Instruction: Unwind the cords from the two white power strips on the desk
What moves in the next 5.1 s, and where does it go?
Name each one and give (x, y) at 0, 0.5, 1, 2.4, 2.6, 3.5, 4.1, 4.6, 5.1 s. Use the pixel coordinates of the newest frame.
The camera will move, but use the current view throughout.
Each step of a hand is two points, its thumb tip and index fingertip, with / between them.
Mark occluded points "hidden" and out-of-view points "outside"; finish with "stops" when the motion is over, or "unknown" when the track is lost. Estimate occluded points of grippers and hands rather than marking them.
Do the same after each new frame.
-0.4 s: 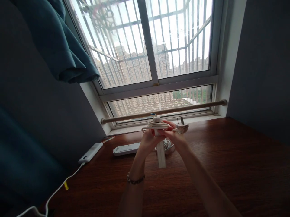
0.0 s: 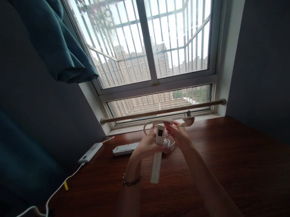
white power strip with coiled cord and plug: (158, 153) (156, 156) (166, 152) (154, 161) (157, 163) (167, 159) (168, 162) (172, 157) (171, 178)
left hand: (168, 148)/(161, 129) (167, 152)/(168, 137) (167, 137)/(173, 137) (153, 124)/(149, 132) (152, 125)/(149, 132) (163, 130)/(158, 138) (166, 137)/(161, 142) (165, 133)/(163, 139) (163, 131)/(162, 142)
right hand: (166, 124)/(167, 121) (176, 118)/(179, 123) (172, 118)/(179, 123) (183, 123)/(179, 127) (173, 129)/(177, 137) (164, 125)/(172, 117) (167, 133)/(166, 128) (189, 120)/(186, 107) (226, 109)/(224, 104)

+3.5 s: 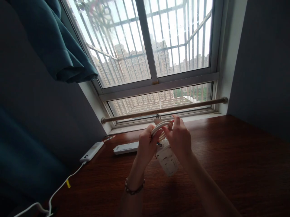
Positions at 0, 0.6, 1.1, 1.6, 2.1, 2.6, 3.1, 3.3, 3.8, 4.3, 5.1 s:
white power strip with coiled cord and plug: (166, 159) (166, 162) (171, 157) (169, 178) (173, 169) (175, 143) (155, 143) (133, 156) (122, 172) (127, 170) (129, 165)
left hand: (161, 129)/(157, 137) (165, 136)/(160, 142) (163, 132)/(162, 139) (161, 131)/(161, 141) (162, 126)/(161, 137) (185, 153)/(166, 125) (160, 151)/(157, 134) (137, 162)/(139, 146) (122, 179)/(129, 163) (129, 177)/(134, 161) (133, 174)/(135, 157)
right hand: (163, 125)/(172, 116) (166, 133)/(165, 127) (188, 120)/(185, 105) (227, 108)/(225, 103) (171, 132)/(174, 110) (192, 115)/(213, 100) (199, 116)/(192, 113) (178, 140)/(174, 139) (165, 168)/(164, 166) (168, 169)/(165, 164) (165, 179)/(163, 169)

